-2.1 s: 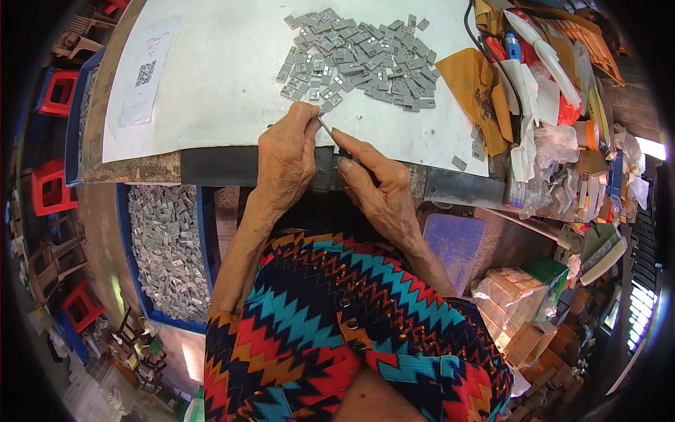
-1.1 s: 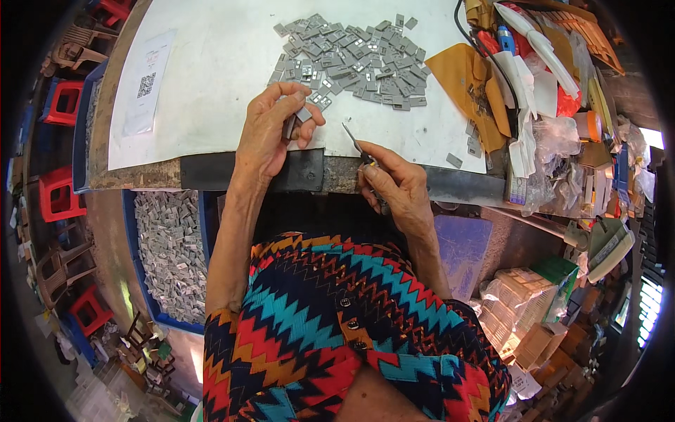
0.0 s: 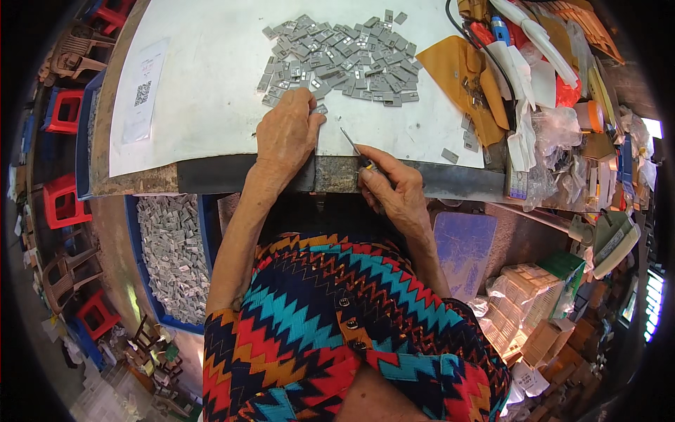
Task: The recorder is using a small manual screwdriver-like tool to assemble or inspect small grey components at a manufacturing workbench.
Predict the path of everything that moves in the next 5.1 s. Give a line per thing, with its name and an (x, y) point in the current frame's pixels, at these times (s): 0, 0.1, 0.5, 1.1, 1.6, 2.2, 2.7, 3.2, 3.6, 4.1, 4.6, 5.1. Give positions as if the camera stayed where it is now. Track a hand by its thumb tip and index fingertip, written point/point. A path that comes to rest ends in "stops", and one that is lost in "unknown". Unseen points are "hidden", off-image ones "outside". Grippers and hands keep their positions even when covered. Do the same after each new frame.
small screwdriver with black and yellow handle: (365, 161) (367, 161) (361, 152) (346, 149) (336, 151) (332, 153) (325, 154) (307, 176) (337, 161) (355, 164) (357, 161) (354, 157)
small grey rectangular component: (320, 110) (321, 110) (313, 116) (305, 120) (297, 123) (305, 118) (301, 125) (184, 174) hidden hidden hidden hidden
small grey rectangular component: hidden hidden (317, 95) (317, 95) (317, 95) (317, 95) (317, 95) (317, 95) (317, 95) (320, 92) (321, 91) (311, 112)
left hand: (320, 115)/(310, 107) (321, 116)/(311, 107) (306, 113)/(307, 114) (297, 116)/(304, 114) (303, 124)/(309, 111) (302, 127)/(303, 114) (299, 132)/(302, 120) (183, 185)/(181, 167) (144, 237)/(142, 232) (312, 103)/(312, 91) (316, 105)/(318, 91) (306, 112)/(302, 105)
right hand: (364, 174)/(358, 150) (364, 173)/(360, 149) (357, 168)/(353, 141) (343, 166)/(338, 137) (333, 167)/(330, 140) (329, 170)/(329, 133) (325, 171)/(319, 141) (308, 193)/(296, 162) (332, 178)/(329, 147) (350, 177)/(348, 148) stops

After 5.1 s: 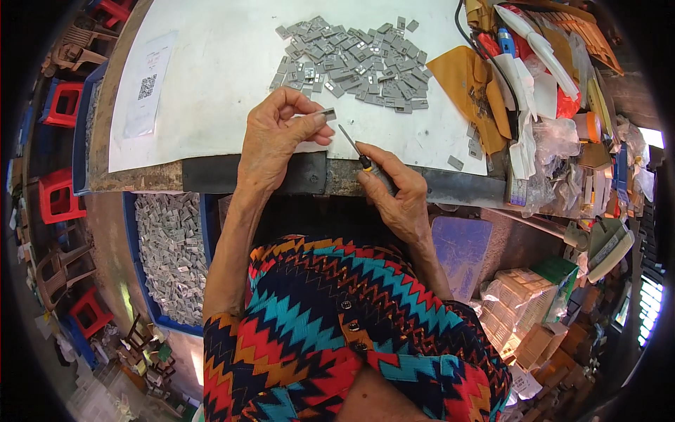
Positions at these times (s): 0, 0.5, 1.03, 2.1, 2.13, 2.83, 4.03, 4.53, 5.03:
small screwdriver with black and yellow handle: (365, 161) (363, 158) (349, 160) (346, 162) (346, 162) (337, 158) (343, 172) (348, 167) (353, 156)
small grey rectangular component: (325, 115) (327, 125) (321, 126) (316, 125) (317, 125) (309, 125) hidden hidden hidden
small grey rectangular component: hidden hidden hidden hidden hidden hidden (290, 73) (287, 80) (311, 120)
left hand: (320, 115)/(316, 108) (324, 126)/(329, 120) (321, 133)/(327, 127) (316, 132)/(319, 124) (316, 132)/(318, 124) (310, 133)/(310, 123) (286, 81)/(297, 71) (292, 83)/(286, 74) (316, 116)/(316, 110)
right hand: (359, 179)/(360, 148) (357, 176)/(358, 145) (347, 175)/(345, 142) (343, 178)/(344, 144) (342, 177)/(343, 142) (333, 173)/(333, 141) (343, 185)/(338, 158) (345, 181)/(339, 156) (350, 169)/(346, 140)

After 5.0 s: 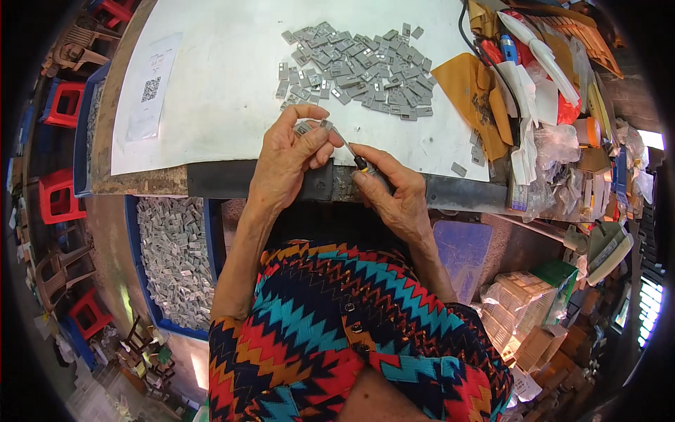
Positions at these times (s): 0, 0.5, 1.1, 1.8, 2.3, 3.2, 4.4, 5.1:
small screwdriver with black and yellow handle: (361, 164) (357, 167) (350, 167) (339, 164) (340, 166) hidden (360, 170) (356, 172)
small grey rectangular component: hidden (289, 106) (289, 106) (289, 106) (289, 106) (290, 109) (342, 143) (331, 139)
left hand: (325, 123)/(324, 117) (330, 137)/(329, 131) (325, 142)/(324, 130) (313, 141)/(316, 127) (149, 236)/(146, 222) (298, 114)/(284, 103) (335, 138)/(348, 133) (331, 141)/(339, 128)
right hand: (357, 176)/(353, 147) (354, 182)/(350, 152) (346, 184)/(347, 153) (337, 177)/(337, 146) (337, 182)/(333, 150) unknown

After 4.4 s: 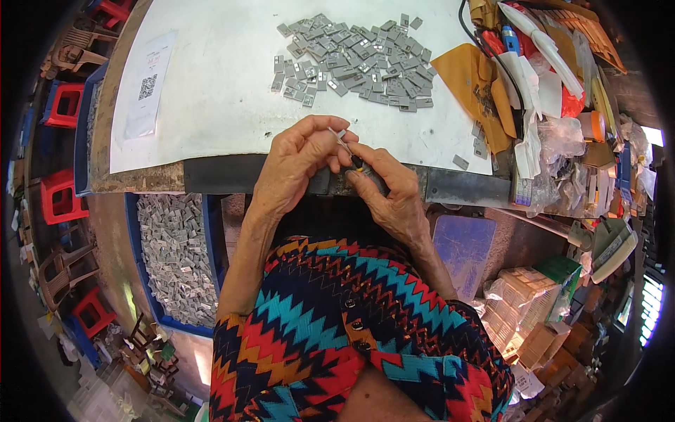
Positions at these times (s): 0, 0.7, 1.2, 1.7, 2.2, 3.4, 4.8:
small grey rectangular component: (337, 135) (327, 131) (325, 130) (327, 128) (325, 129) hidden hidden
left hand: (330, 130)/(345, 125) (327, 133)/(335, 120) (325, 134)/(332, 119) (321, 140)/(329, 117) (319, 135)/(328, 117) (287, 96)/(287, 87) (304, 128)/(301, 117)
right hand: (351, 178)/(352, 145) (351, 180)/(352, 147) (351, 181)/(349, 151) (346, 179)/(348, 145) (346, 173)/(343, 146) (350, 186)/(346, 161) unknown

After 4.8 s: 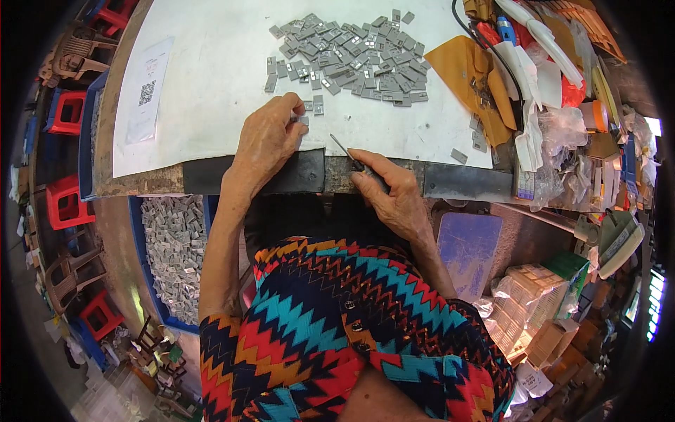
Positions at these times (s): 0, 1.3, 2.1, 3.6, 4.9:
small screwdriver with black and yellow handle: hidden (358, 165) hidden (348, 162) (326, 179)
small grey rectangular component: (301, 121) (298, 123) (297, 124) (314, 130) hidden
left hand: (299, 128)/(296, 116) (302, 131)/(291, 128) (293, 123)/(295, 125) (316, 136)/(316, 129) (160, 228)/(156, 215)

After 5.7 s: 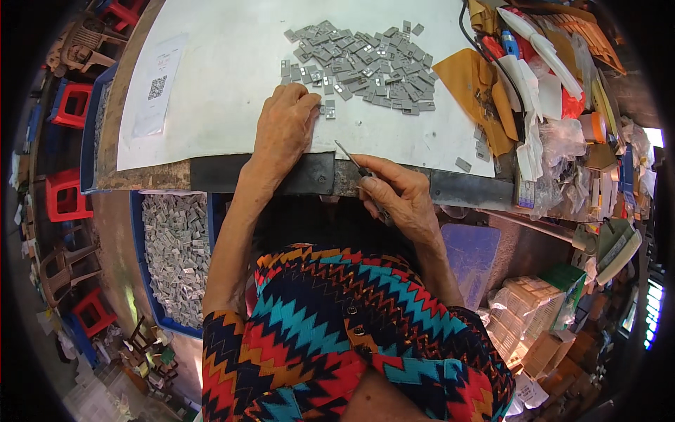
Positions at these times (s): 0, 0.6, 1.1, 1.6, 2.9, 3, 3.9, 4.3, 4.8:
small screwdriver with black and yellow handle: (365, 172) (365, 165) (377, 142) (360, 157) (339, 144) stops
small grey rectangular component: (320, 109) (310, 111) (341, 123) (341, 171) (305, 117) (305, 117) (307, 119) (309, 117) (312, 116)
left hand: (312, 113)/(317, 101) (313, 115)/(314, 105) (333, 124)/(335, 111) (334, 158)/(340, 153) (308, 120)/(316, 106) stops
right hand: (364, 180)/(352, 158) (366, 177)/(354, 156) (368, 158)/(360, 126) (342, 176)/(344, 163) (342, 161)/(336, 137) (343, 160)/(337, 136) (348, 160)/(341, 138) (346, 159)/(339, 138) (342, 165)/(338, 138)

